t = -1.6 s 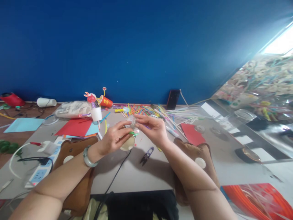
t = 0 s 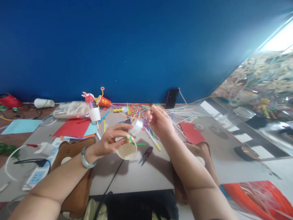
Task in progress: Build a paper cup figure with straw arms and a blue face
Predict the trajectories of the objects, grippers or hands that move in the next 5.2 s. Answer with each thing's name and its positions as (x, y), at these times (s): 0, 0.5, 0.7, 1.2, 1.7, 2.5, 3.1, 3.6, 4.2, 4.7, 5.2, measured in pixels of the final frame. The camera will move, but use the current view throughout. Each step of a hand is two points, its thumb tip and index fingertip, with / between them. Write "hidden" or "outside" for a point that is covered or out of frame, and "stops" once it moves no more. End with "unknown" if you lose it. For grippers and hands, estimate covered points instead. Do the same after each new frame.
white paper cup with green straws: (127, 150) (118, 155) (115, 156) (121, 152) (125, 153) (124, 156) (126, 155) (126, 154) (123, 159) (122, 154) (111, 144)
clear tape roll: (136, 128) (130, 123) (129, 124) (133, 126) (132, 126) (135, 130) (136, 132) (137, 134) (136, 131) (132, 126) (122, 115)
left hand: (129, 140)/(132, 139) (117, 128)/(119, 132) (117, 131)/(117, 135) (128, 140)/(131, 141) (132, 140)/(135, 141) (131, 145)/(134, 146) (131, 147)/(136, 147) (131, 148)/(136, 149) (132, 150)/(135, 150) (129, 143)/(130, 143) (114, 125)/(116, 126)
right hand: (151, 104)/(151, 110) (145, 109)/(147, 115) (145, 118)/(139, 120) (138, 118)/(138, 120) (138, 125)/(135, 126) (148, 105)/(149, 111) (142, 115)/(142, 112) (139, 115)/(141, 118) (144, 110)/(145, 112) (146, 108)/(148, 110) (141, 113)/(143, 109)

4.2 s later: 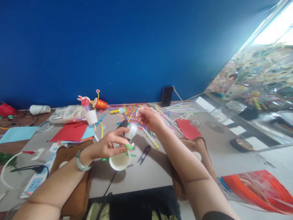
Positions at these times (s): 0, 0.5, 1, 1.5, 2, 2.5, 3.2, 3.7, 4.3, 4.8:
white paper cup with green straws: (119, 159) (118, 154) (107, 145) (101, 143) (100, 147) (102, 147) (106, 147) (106, 147) (109, 148) (107, 149)
clear tape roll: (131, 131) (127, 126) (116, 116) (110, 114) (113, 117) (116, 118) (119, 120) (119, 119) (120, 121) (121, 123)
dark thread snips: (144, 154) (144, 154) (144, 154) (144, 154) (143, 154) (133, 130) (130, 128) stops
left hand: (129, 150)/(131, 149) (125, 143)/(126, 143) (109, 126)/(112, 127) (103, 120)/(106, 122) (103, 121)/(105, 124) (107, 124)/(109, 126) (111, 126)/(113, 126) (112, 126)/(114, 126) (114, 127)/(115, 128) (113, 128)/(114, 129)
right hand: (138, 109)/(140, 112) (141, 108)/(142, 109) (137, 113)/(139, 108) (147, 130)/(146, 127) (147, 153)/(147, 152) (136, 130)/(140, 129) (131, 129)/(135, 128) (132, 129)/(136, 130) (130, 129)/(134, 129) (128, 127)/(131, 126)

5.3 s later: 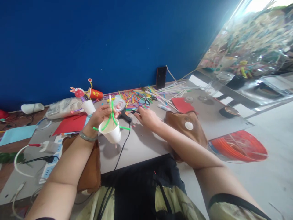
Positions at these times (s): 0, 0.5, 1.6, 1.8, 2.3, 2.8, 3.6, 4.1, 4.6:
white paper cup with green straws: (110, 130) (111, 130) (110, 130) (111, 130) (111, 130) (109, 134) (109, 136) (113, 134) (114, 137)
clear tape roll: (119, 105) (119, 104) (119, 104) (119, 104) (118, 104) (119, 106) (122, 110) (124, 110) (127, 111)
dark thread snips: (134, 112) (142, 124) (140, 122) (140, 121) (141, 110) (128, 110) (130, 112) (131, 113) (128, 117)
left hand: (112, 109)/(114, 111) (112, 109)/(113, 111) (112, 109)/(114, 111) (112, 109)/(114, 112) (112, 109)/(114, 111) (111, 111)/(113, 114) (112, 116)/(114, 119) (117, 117)/(119, 118) (119, 119)/(121, 120)
right hand: (135, 113)/(137, 114) (142, 126)/(144, 124) (141, 115)/(140, 118) (143, 112)/(141, 114) (143, 103)/(147, 104) (137, 103)/(140, 102) (139, 104)/(141, 104) (144, 102)/(147, 102) (159, 107)/(153, 107)

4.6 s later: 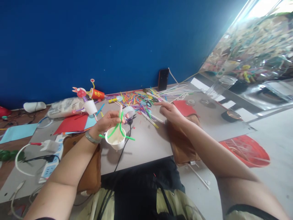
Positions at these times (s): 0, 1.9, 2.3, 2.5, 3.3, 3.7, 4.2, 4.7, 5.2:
white paper cup with green straws: (116, 138) (112, 142) (110, 142) (109, 143) (109, 140) (111, 139) (118, 137) (114, 139) (116, 136)
dark thread snips: (130, 119) (132, 124) (132, 123) (128, 123) (143, 126) stops
left hand: (121, 120)/(123, 121) (118, 122)/(119, 125) (115, 121)/(114, 124) (113, 122)/(114, 125) (114, 121)/(114, 123) (117, 120)/(118, 123) (123, 119)/(125, 121) (121, 124)/(125, 126) (121, 120)/(124, 124)
right hand: (161, 110)/(155, 109) (256, 133)/(261, 137) (152, 125)/(147, 118) (133, 123)/(129, 121) (132, 117)/(133, 116) (135, 111)/(136, 115) (134, 105)/(136, 111) (135, 97)/(138, 102) (139, 90)/(142, 97)

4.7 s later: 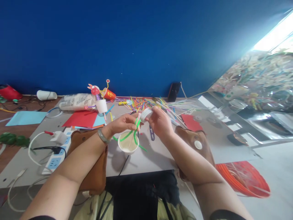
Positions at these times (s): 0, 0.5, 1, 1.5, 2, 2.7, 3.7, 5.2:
white paper cup with green straws: (128, 142) (130, 139) (132, 135) (132, 138) (132, 140) (129, 141) (135, 135) (135, 132)
clear tape roll: (146, 114) (149, 117) (144, 117) (146, 115) (146, 117) (141, 131) (148, 117) (145, 113)
left hand: (137, 128)/(139, 131) (138, 125)/(139, 129) (138, 119)/(139, 121) (141, 122)/(140, 125) (141, 124)/(142, 126) (140, 123)/(139, 126) (142, 117)/(140, 121) (143, 117)/(140, 121)
right hand: (153, 104)/(155, 109) (162, 99)/(162, 106) (144, 112)/(147, 115) (143, 116)/(146, 119) (149, 113)/(141, 116) (141, 126)/(139, 127) (146, 121)/(152, 121) (141, 113)/(148, 116)

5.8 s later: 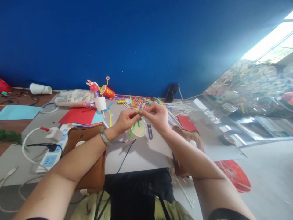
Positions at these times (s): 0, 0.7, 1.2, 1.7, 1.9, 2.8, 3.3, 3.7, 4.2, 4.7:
white paper cup with green straws: (137, 130) (135, 135) (134, 135) (134, 141) (134, 143) (132, 142) (132, 143) (131, 142) (133, 137) (136, 135)
clear tape roll: hidden hidden hidden hidden hidden hidden (140, 112) (137, 112) (140, 117) (151, 117)
left hand: (142, 115)/(140, 120) (143, 113)/(141, 120) (143, 113)/(142, 120) (147, 121)/(146, 127) (147, 123)/(146, 129) (147, 123)/(147, 129) (149, 124)/(144, 133) (149, 124)/(146, 129) (147, 120)/(140, 122) (146, 114)/(142, 120)
right hand: (140, 110)/(148, 113) (141, 111)/(149, 114) (144, 116)/(150, 116) (144, 121)/(146, 119) (143, 123)/(145, 119) (144, 123)/(140, 117) (144, 120)/(141, 114) (140, 115)/(137, 115) (144, 125)/(143, 121) (148, 121)/(155, 121)

